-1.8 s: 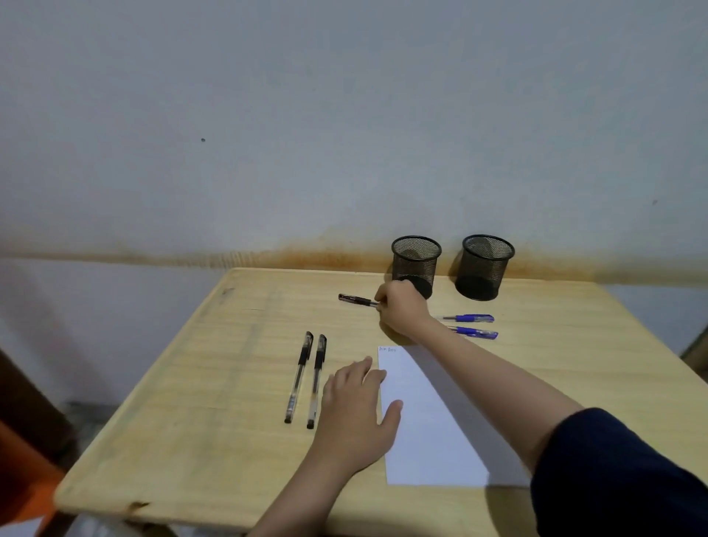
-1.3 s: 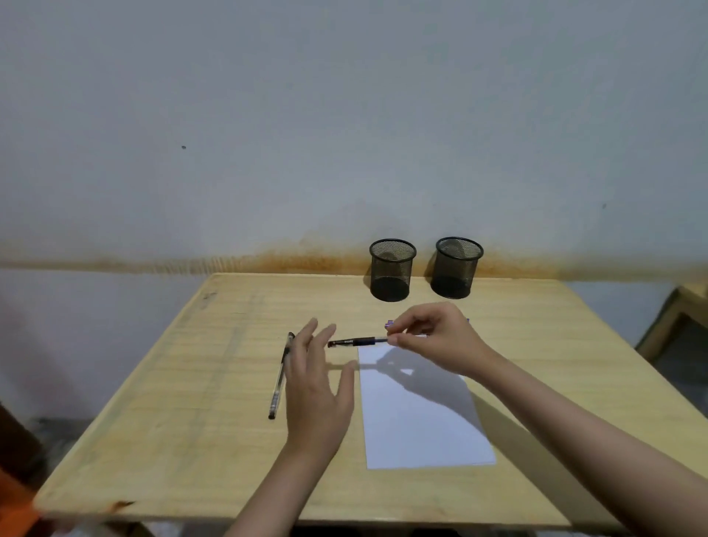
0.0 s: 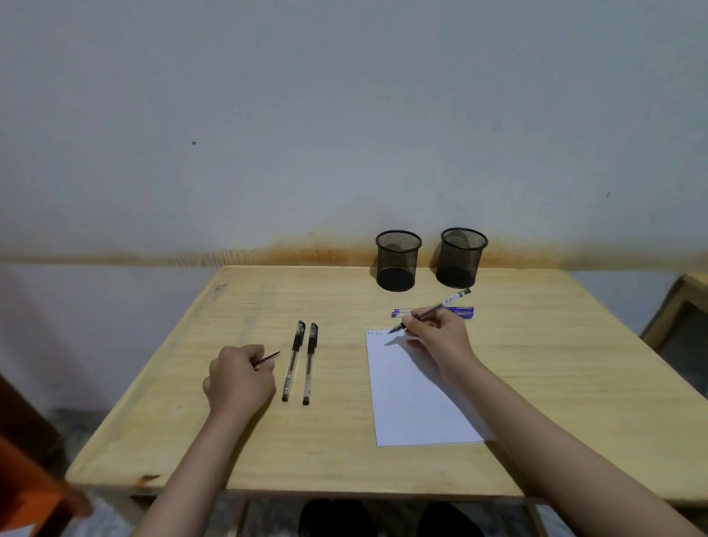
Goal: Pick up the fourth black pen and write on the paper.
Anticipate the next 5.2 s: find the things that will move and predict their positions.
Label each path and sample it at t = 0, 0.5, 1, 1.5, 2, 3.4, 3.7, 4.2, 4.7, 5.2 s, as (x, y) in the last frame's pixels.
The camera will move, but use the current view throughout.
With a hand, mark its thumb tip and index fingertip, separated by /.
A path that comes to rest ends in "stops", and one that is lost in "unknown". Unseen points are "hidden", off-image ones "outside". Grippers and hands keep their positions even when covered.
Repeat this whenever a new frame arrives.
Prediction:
black gel pen: (430, 310) (430, 311) (427, 310) (421, 309) (422, 310) (428, 307) (405, 307) (364, 320) (381, 322) (373, 321)
black pen cap: (265, 359) (264, 359) (264, 359) (264, 359) (264, 359) (264, 359) (266, 357) (301, 341) (321, 340) (330, 328)
left hand: (268, 358)/(263, 353) (388, 354)/(375, 331) (389, 358)/(375, 331) (389, 359)/(381, 330) (390, 358)/(380, 330) (323, 342)/(319, 328) (268, 362)/(271, 353) (300, 346)/(306, 337) (321, 345)/(327, 335) (325, 329)/(334, 318)
right hand: (406, 316)/(409, 315) (401, 312)/(403, 314) (395, 312)/(403, 317) (393, 318)/(400, 321) (396, 319)/(403, 322) (390, 300)/(405, 315) (371, 303)/(377, 312) (340, 324)/(344, 328) (353, 323)/(357, 330) (342, 322)/(349, 322)

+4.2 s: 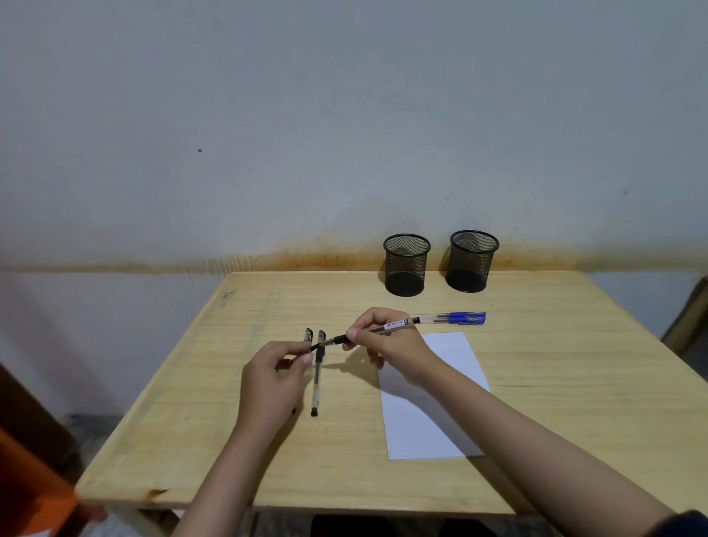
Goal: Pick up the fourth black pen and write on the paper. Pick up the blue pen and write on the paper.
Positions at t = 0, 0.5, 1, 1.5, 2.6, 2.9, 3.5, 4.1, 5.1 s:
black gel pen: (373, 330) (389, 332) (381, 332) (349, 360) (332, 365) stops
blue gel pen: (445, 321) (445, 321) (445, 321) (445, 321) (445, 321) (442, 318) (462, 334) hidden outside
black pen cap: (309, 351) (329, 349) (338, 337) (341, 330) (334, 335) stops
blue pen cap: (476, 321) (476, 321) (476, 321) (476, 321) hidden hidden hidden (395, 319) (371, 354)
left hand: (308, 356)/(313, 346) (329, 354)/(334, 345) (333, 339)/(341, 327) (298, 361)/(290, 347) (297, 361)/(291, 347) (296, 361)/(290, 346) (295, 361)/(287, 346) (360, 338)/(347, 312) (372, 353)/(380, 362)
right hand: (348, 333)/(352, 337) (361, 332)/(366, 338) (350, 331)/(357, 331) (358, 349)/(341, 343) (438, 314)/(435, 316) (441, 314)/(436, 314) (435, 324)/(428, 323) (419, 282)/(423, 282) (483, 297)/(476, 306)

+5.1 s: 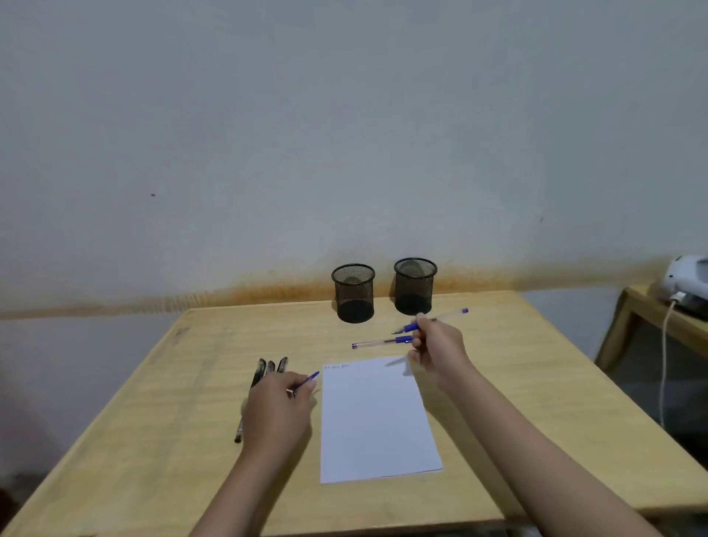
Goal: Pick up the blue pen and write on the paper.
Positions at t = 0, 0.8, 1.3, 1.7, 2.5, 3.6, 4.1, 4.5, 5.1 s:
blue gel pen: (430, 321) (403, 333) (388, 334) (383, 337) (386, 335) (403, 341) (418, 381) (429, 381) (432, 391)
blue pen cap: (308, 380) (304, 399) (304, 399) (304, 399) (304, 399) hidden (326, 378) (359, 368) (376, 390)
left hand: (310, 378)/(317, 387) (382, 404)/(372, 372) (382, 404)/(360, 372) (383, 404)/(361, 370) (384, 404)/(362, 371) (349, 392)/(336, 367) (324, 385)/(333, 375) (354, 377)/(365, 365) (366, 390)/(381, 386)
right hand: (415, 319)/(408, 327) (376, 333)/(380, 340) (362, 339)/(371, 345) (358, 346)/(367, 349) (361, 347)/(370, 349) (369, 330)/(382, 346) (385, 373)/(386, 378) (395, 368)/(392, 368) (396, 389)/(396, 388)

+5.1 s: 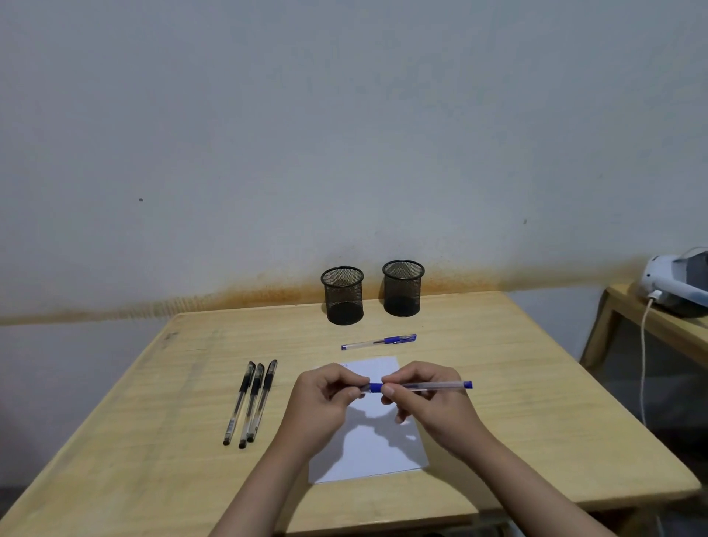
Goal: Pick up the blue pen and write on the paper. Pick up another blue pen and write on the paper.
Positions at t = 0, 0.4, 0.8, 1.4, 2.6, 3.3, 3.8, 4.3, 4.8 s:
blue gel pen: (413, 386) (436, 383) (444, 382) (421, 392) (417, 386) stops
blue gel pen: (379, 342) (379, 342) (379, 342) (379, 342) (395, 333) (382, 342) (348, 345) (414, 310) (392, 330)
blue pen cap: (363, 389) (380, 380) (418, 364) (407, 361) hidden hidden (405, 364) (405, 364) hidden
blue pen cap: (408, 338) (408, 338) (408, 338) (408, 338) (359, 359) (357, 378) (326, 377) (294, 400) hidden
left hand: (353, 390)/(368, 385) (370, 378)/(387, 375) (355, 404)/(349, 384) (343, 408)/(339, 388) (352, 395)/(337, 362) (363, 377)/(362, 383) (328, 375)/(326, 382) (295, 397)/(297, 405) (312, 406)/(315, 384)
right hand: (382, 387)/(382, 386) (400, 381)/(401, 382) (440, 387)/(426, 377) (409, 384)/(409, 375) (376, 340)/(380, 337) (369, 343)/(368, 357) (332, 348)/(332, 356) (398, 310)/(393, 320) (378, 328)/(375, 334)

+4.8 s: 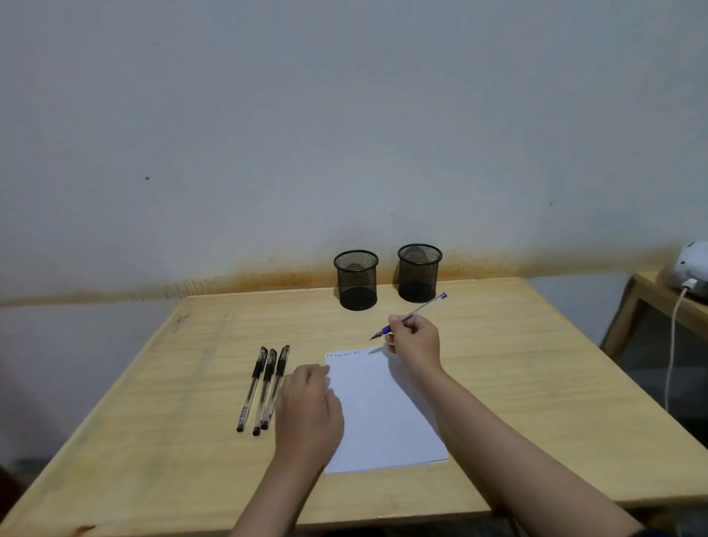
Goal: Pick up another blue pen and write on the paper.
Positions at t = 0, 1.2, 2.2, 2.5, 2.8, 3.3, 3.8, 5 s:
blue gel pen: (408, 317) (395, 332) (398, 331) (400, 330) (401, 331) (404, 328) (421, 357) (446, 394)
blue pen cap: hidden (309, 394) (309, 394) (309, 394) (309, 394) (322, 380) (337, 364) (386, 393)
left hand: (326, 393)/(329, 371) (387, 399)/(374, 362) (388, 399)/(375, 362) (388, 399)/(375, 362) (389, 398)/(375, 362) (339, 384)/(338, 368) (333, 367)/(340, 365) (384, 398)/(399, 388)
right hand: (394, 314)/(391, 321) (372, 335)/(378, 340) (375, 336)/(383, 340) (378, 335)/(386, 340) (382, 336)/(389, 339) (381, 306)/(387, 335) (391, 352)/(389, 359) (405, 394)/(400, 390)

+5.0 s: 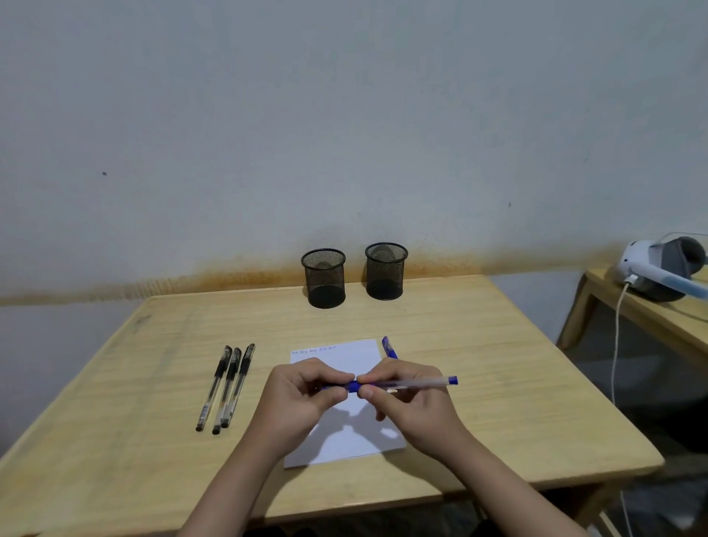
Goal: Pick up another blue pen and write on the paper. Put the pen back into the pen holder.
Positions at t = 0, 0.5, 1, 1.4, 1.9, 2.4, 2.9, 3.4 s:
black gel pen: (238, 385) (238, 385) (238, 385) (235, 382) (244, 378) (244, 365) (309, 222) (329, 257)
pair of black gel pens: (220, 390) (220, 390) (220, 390) (224, 377) (238, 378) (225, 374) (300, 225) (324, 253)
blue gel pen: (393, 355) (393, 355) (393, 355) (390, 365) (400, 378) (416, 357) (404, 206) (379, 243)
blue gel pen: (398, 384) (395, 394) (413, 372) (402, 366) (414, 382) (423, 357) (411, 224) (389, 260)
black pen cap: (249, 352) (249, 352) (249, 352) (253, 351) (267, 351) (275, 324) (309, 184) (327, 229)
blue pen cap: (387, 344) (387, 344) (387, 344) (378, 345) (377, 350) (401, 312) (427, 176) (385, 221)
blue pen cap: (342, 386) (357, 365) (400, 344) (389, 348) (386, 350) (414, 315) (431, 194) (393, 232)
left hand: (342, 392)/(355, 381) (333, 371)/(338, 348) (263, 377)/(223, 366) (242, 383)/(220, 369) (243, 377)/(232, 377) (247, 358)/(248, 361) (311, 223)/(320, 219) (332, 229)/(324, 218)
right hand: (360, 387)/(355, 382) (380, 371)/(364, 375) (404, 357)/(401, 352) (388, 362)/(397, 357) (393, 366)/(403, 358) (409, 333)/(404, 341) (416, 208)/(413, 198) (383, 233)/(388, 225)

